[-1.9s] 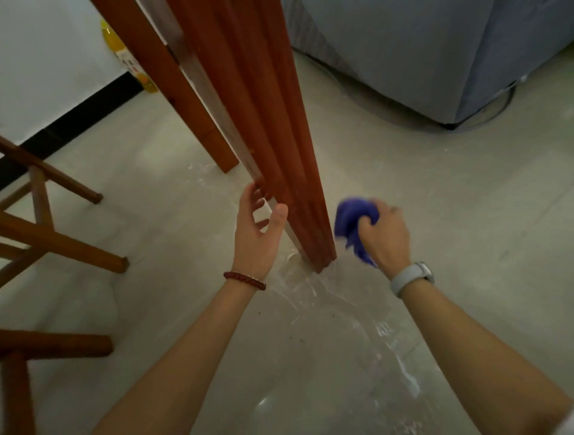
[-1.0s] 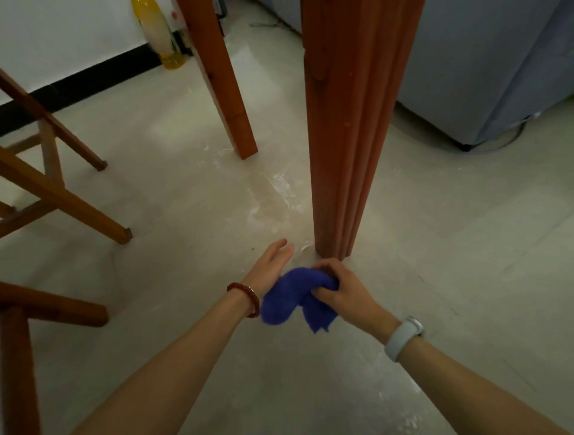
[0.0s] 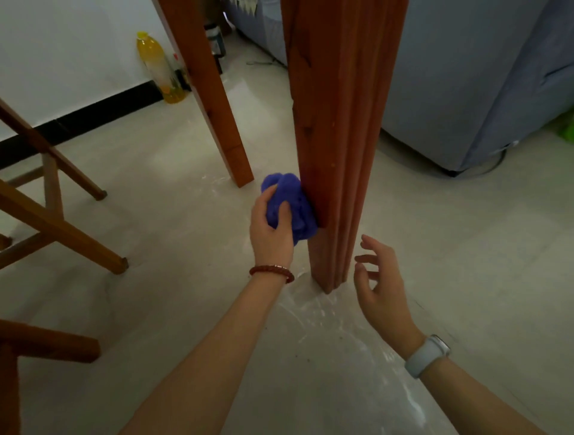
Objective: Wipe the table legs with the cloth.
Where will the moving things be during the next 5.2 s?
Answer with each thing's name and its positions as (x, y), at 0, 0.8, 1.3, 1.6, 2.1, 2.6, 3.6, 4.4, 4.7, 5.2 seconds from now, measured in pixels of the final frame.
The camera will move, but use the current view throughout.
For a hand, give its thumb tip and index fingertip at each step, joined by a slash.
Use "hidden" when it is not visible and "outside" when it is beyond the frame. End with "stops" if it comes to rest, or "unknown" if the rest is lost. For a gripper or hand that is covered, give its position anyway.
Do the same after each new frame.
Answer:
blue cloth: (291, 204) (299, 241) (348, 281) (403, 223) (369, 276) (360, 306) hidden hidden hidden hidden
left hand: (284, 200)/(276, 183) (292, 230)/(301, 218) (339, 270)/(341, 255) (331, 242)/(316, 226) (344, 243)/(315, 188) (321, 277)/(307, 230) unknown
right hand: (357, 261)/(358, 236) (375, 262)/(366, 249) (351, 281)/(351, 253) (402, 230)/(428, 207) (382, 263)/(372, 247) (375, 302)/(371, 279) unknown

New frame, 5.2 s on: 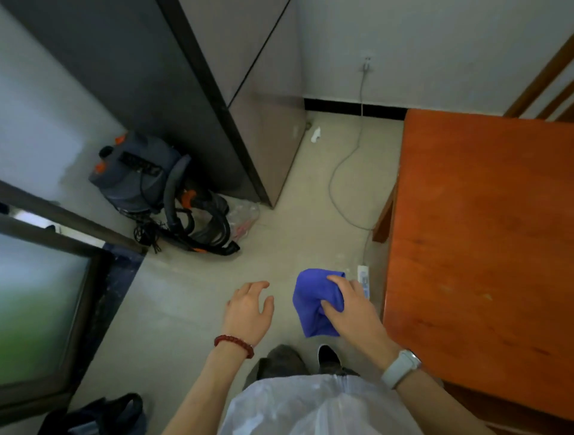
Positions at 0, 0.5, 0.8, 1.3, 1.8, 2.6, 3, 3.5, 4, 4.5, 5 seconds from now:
blue cloth: (315, 299) (318, 182) (330, 150) (377, 86) (432, 31) (545, 3) outside outside outside outside outside
left hand: (269, 292)/(267, 278) (235, 164)/(239, 161) (260, 130)/(265, 129) (326, 68)/(329, 69) outside/(392, 1) outside outside outside outside outside outside
right hand: (323, 298)/(327, 274) (322, 177)/(339, 171) (335, 146)/(353, 142) (382, 80)/(394, 82) (439, 25)/(450, 27) outside/(567, 5) outside outside outside outside outside

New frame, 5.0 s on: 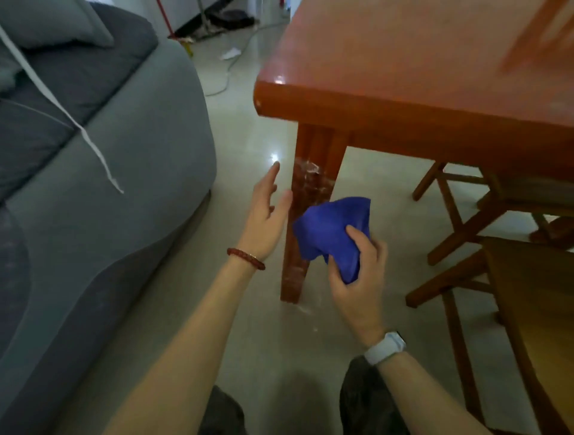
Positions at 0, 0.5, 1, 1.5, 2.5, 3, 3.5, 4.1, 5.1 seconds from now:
blue cloth: (332, 233) (294, 228) (314, 207) (310, 234) (291, 299) (322, 279) (349, 182) (344, 216) (306, 308)
left hand: (292, 184)/(276, 158) (266, 196)/(279, 187) (258, 211)/(276, 204) (262, 247)/(268, 239) (267, 279)/(262, 266) (293, 257)/(278, 241) (309, 228)/(293, 209) (315, 234)/(290, 215) (305, 264)/(281, 248)
right hand: (329, 255)/(348, 223) (292, 249)/(298, 223) (310, 228)/(320, 206) (308, 250)/(316, 236) (295, 304)/(288, 294) (327, 285)/(327, 272) (354, 177)/(345, 159) (348, 220)/(353, 211) (315, 303)/(312, 299)

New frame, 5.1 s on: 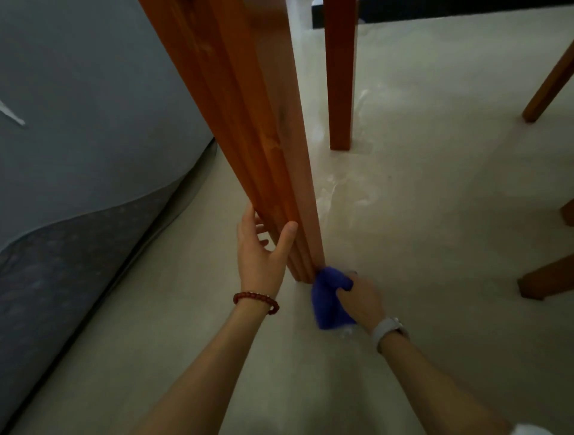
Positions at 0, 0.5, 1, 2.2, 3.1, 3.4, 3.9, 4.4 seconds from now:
blue cloth: (330, 297) (334, 323) (269, 287) (238, 155) (255, 201) (285, 275) (290, 284) (234, 220)
left hand: (295, 217)/(256, 192) (302, 257)/(270, 239) (272, 274)/(266, 251) (237, 150)/(243, 113) (255, 215)/(255, 185) (280, 274)/(287, 253) (278, 278)/(286, 272) (226, 207)/(234, 194)
right hand: (343, 288)/(341, 282) (338, 307)/(332, 297) (282, 270)/(281, 247) (283, 102)/(259, 79) (256, 226)/(282, 193) (278, 245)/(282, 207) (298, 292)/(312, 258) (217, 238)/(227, 205)

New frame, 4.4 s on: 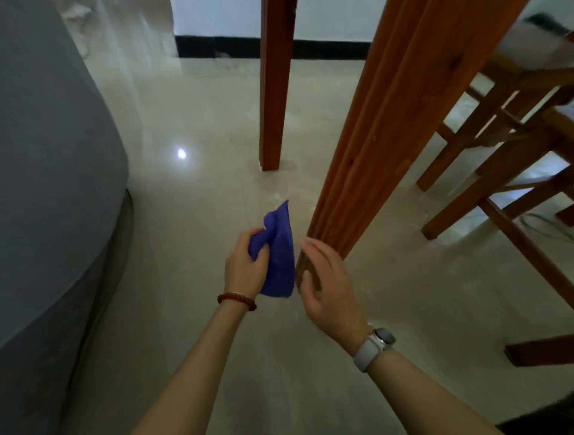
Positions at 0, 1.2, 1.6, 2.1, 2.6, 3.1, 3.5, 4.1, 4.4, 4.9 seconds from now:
blue cloth: (276, 251) (244, 45) outside (257, 27) outside outside (246, 67) (257, 90) (243, 122) outside
left hand: (264, 241)/(264, 226) (195, 50)/(188, 37) (235, 21)/outside (245, 22)/(241, 5) outside outside (243, 67)/(241, 60) (257, 98)/(256, 89) (242, 113)/(243, 108) outside
right hand: (302, 268)/(301, 233) (240, 49)/(259, 27) outside (261, 23)/(266, 1) outside outside (269, 58)/(278, 24) (273, 82)/(276, 42) (267, 81)/(273, 52) outside

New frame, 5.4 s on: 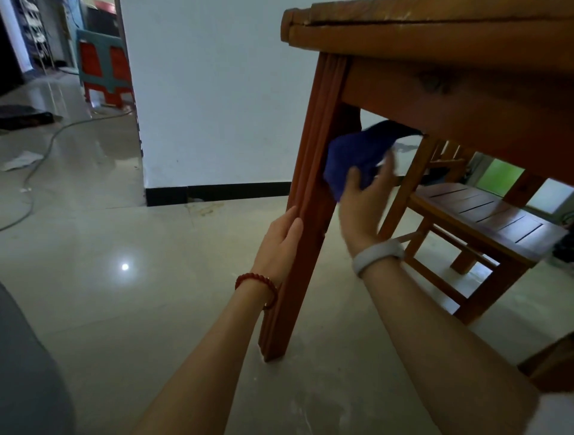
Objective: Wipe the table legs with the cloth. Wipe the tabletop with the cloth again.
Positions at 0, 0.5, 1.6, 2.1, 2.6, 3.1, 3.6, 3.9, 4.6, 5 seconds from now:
blue cloth: (359, 154) (289, 330) hidden hidden hidden outside outside outside outside outside
left hand: (307, 213)/(306, 203) (259, 302)/(253, 290) unknown
right hand: (354, 169)/(382, 146) (297, 319)/(295, 318) unknown

